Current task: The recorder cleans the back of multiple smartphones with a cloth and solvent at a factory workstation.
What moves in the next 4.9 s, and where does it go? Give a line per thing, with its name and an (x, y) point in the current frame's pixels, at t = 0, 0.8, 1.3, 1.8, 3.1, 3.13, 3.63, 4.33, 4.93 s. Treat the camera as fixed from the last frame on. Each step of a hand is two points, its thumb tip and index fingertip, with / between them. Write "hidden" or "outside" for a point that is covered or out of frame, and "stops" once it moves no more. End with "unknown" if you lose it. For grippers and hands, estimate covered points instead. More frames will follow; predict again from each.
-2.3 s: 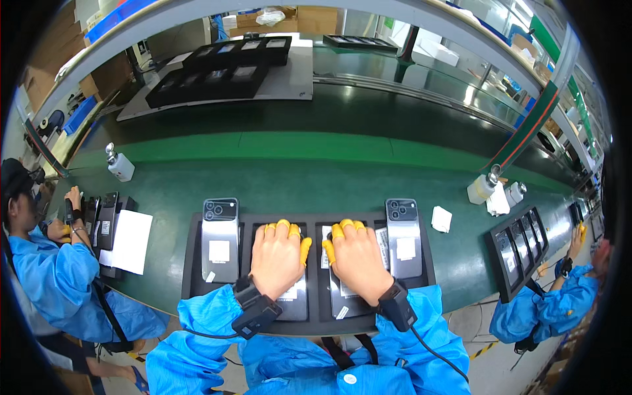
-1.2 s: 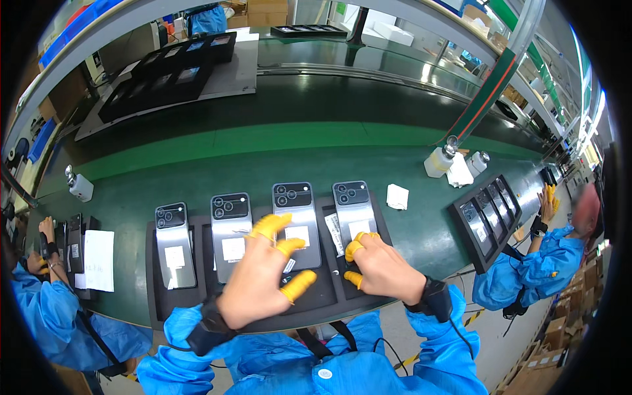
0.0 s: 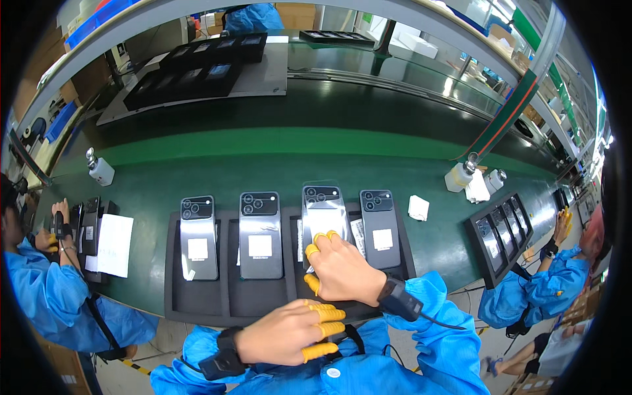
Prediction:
grey smartphone with white label: (199, 238) (199, 238) (199, 238) (199, 238) (199, 238) (199, 238) (196, 240) (204, 227) (202, 228)
clear protective films: (325, 217) (326, 212) (369, 200) (266, 238) (198, 224) (199, 225) (207, 213) (217, 206) (216, 208)
left hand: (333, 351)/(341, 329) (300, 331)/(300, 319) (339, 312)/(331, 273) (304, 340)/(310, 319) (254, 352)/(253, 329) (249, 353)/(248, 331) (194, 273)/(185, 254) (190, 255)/(192, 231) (189, 259)/(190, 236)
right hand: (314, 275)/(317, 259) (312, 279)/(312, 267) (385, 177)/(371, 183) (261, 264)/(256, 248) (203, 277)/(206, 261) (201, 280)/(205, 263) (212, 287)/(219, 272) (207, 288)/(218, 269) (213, 281)/(214, 268)

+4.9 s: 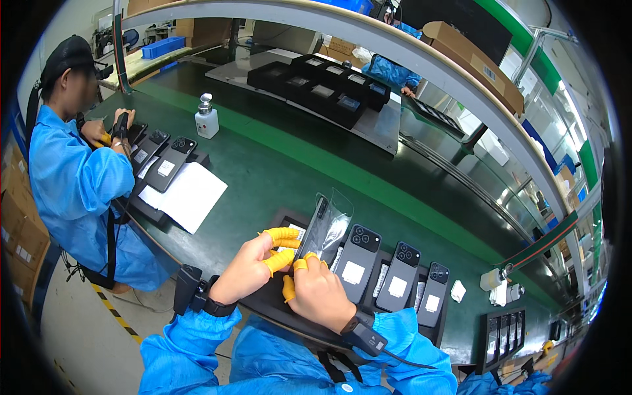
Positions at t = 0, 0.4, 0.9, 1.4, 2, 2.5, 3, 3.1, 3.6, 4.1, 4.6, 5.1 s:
grey smartphone with white label: (312, 234) (297, 237) (298, 238) (294, 237) (310, 237) (301, 236) (293, 236) stops
clear protective films: (329, 223) (317, 223) (314, 227) (314, 225) (326, 226) (320, 226) (310, 226) (310, 227) (305, 225) stops
left hand: (292, 254)/(296, 234) (278, 253)/(283, 234) (271, 274)/(281, 247) (269, 274)/(280, 249) (279, 270)/(293, 251) (275, 272)/(283, 250) (259, 277)/(263, 256) (258, 284)/(264, 257) (254, 283)/(270, 259) (257, 277)/(266, 262) (255, 276)/(263, 254) (283, 254)/(275, 225)
right hand: (290, 281)/(298, 271) (299, 270)/(300, 266) (293, 290)/(291, 272) (291, 287)/(292, 271) (283, 280)/(300, 265) (291, 283)/(297, 271) (296, 271)/(290, 262) (298, 269)/(291, 261) (296, 269)/(287, 261) (296, 270)/(283, 261) (291, 273)/(281, 260) (277, 276)/(286, 255)

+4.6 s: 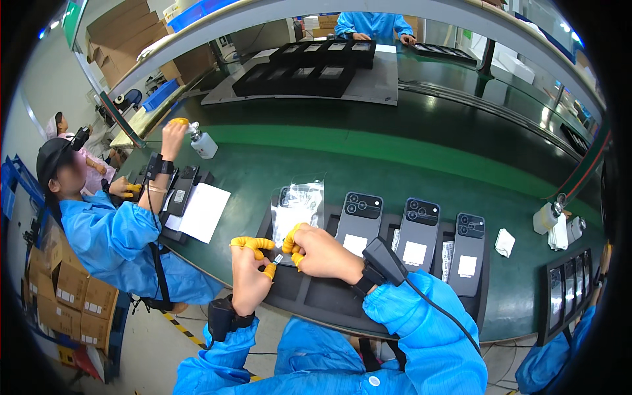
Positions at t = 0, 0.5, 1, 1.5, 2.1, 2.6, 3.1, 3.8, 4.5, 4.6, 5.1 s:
clear protective films: (300, 209) (303, 206) (304, 207) (341, 164) outside (491, 363) (442, 360) (434, 359) (393, 357) (396, 355) (423, 374)
left hand: (270, 268)/(269, 246) (286, 242)/(274, 216) (279, 256)/(269, 230) (318, 295)/(298, 249) (286, 257)/(280, 232) (404, 351)/(423, 329) (436, 353)/(442, 342) (416, 348)/(428, 330) (374, 336)/(371, 332) (377, 338)/(374, 333) (409, 363)/(419, 351)
right hand: (301, 259)/(289, 248) (287, 264)/(294, 242) (301, 236)/(304, 237) (372, 156)/(362, 155) outside (494, 368)/(495, 363) (434, 367)/(440, 360) (457, 360)/(450, 357) (503, 315)/(506, 318) (502, 316)/(506, 319) (500, 352)/(508, 353)

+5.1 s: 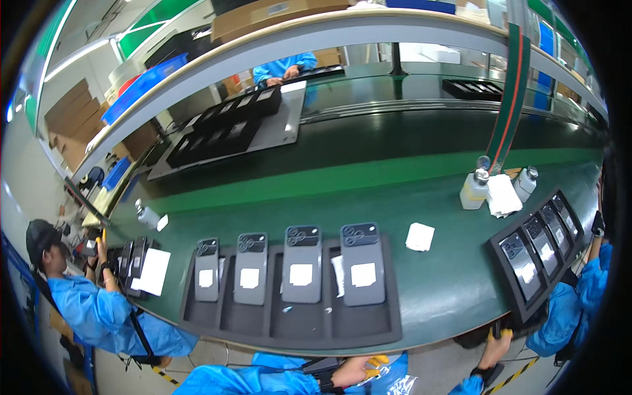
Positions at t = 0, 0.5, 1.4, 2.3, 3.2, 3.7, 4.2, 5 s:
clear protective films: (397, 380) (386, 382) outside (456, 382) hidden hidden hidden hidden
bin with black liner: (499, 331) (481, 370) (477, 373) stops
white paper scrap: hidden hidden (470, 391) hidden hidden (488, 355) outside outside
left hand: (378, 373)/(385, 360) (393, 377)/(400, 369) outside/(425, 393) (395, 384)/(409, 378) (384, 385)/(394, 381) (388, 387)/(397, 384) (398, 386)/(408, 383) (400, 388)/(409, 387)
right hand: (493, 332)/(503, 329) outside outside (467, 384)/(473, 382) (464, 360)/(465, 361) (502, 365)/(503, 365) (492, 393)/(493, 387) outside

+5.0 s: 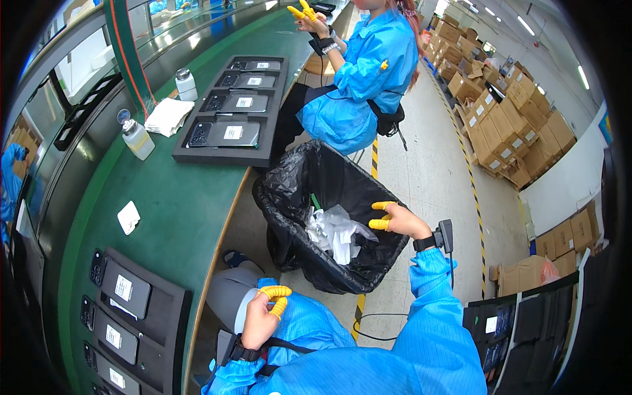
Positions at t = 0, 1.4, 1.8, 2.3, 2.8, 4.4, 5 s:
clear zip bag: (331, 227) (331, 227) (331, 227) (331, 227) (342, 225) (337, 264) (340, 254)
left hand: (284, 302)/(288, 293) (227, 363)/(225, 335) outside/(190, 386) outside/(203, 379) (219, 390)/(213, 364) (338, 263)/(334, 253) (310, 255)/(306, 253)
right hand: (372, 224)/(375, 208) (372, 254)/(376, 241) (329, 257)/(327, 237) (379, 222)/(384, 216) (361, 221)/(366, 216) (346, 256)/(339, 251) (373, 232)/(372, 226)

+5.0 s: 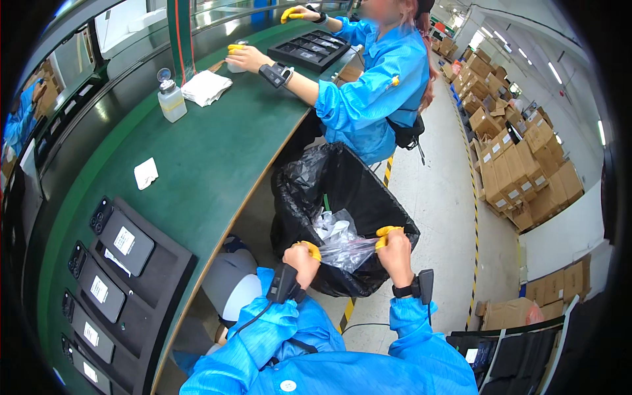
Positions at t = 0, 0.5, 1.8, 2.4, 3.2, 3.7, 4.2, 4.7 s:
clear zip bag: (348, 253) (347, 254) (339, 248) (334, 247) (336, 251) (345, 248) stops
left hand: (315, 251)/(311, 248) (333, 255)/(324, 255) (314, 247)/(309, 245) (317, 239)/(312, 235) (299, 244)/(300, 238) (318, 247)/(310, 226) (324, 253)/(325, 239) (317, 257)/(330, 239)
right hand: (380, 240)/(380, 234) (359, 243)/(365, 240) (373, 241)/(371, 234) (378, 236)/(382, 231) (364, 247)/(364, 239) (359, 256)/(368, 237) (369, 257)/(365, 247) (369, 255)/(361, 233)

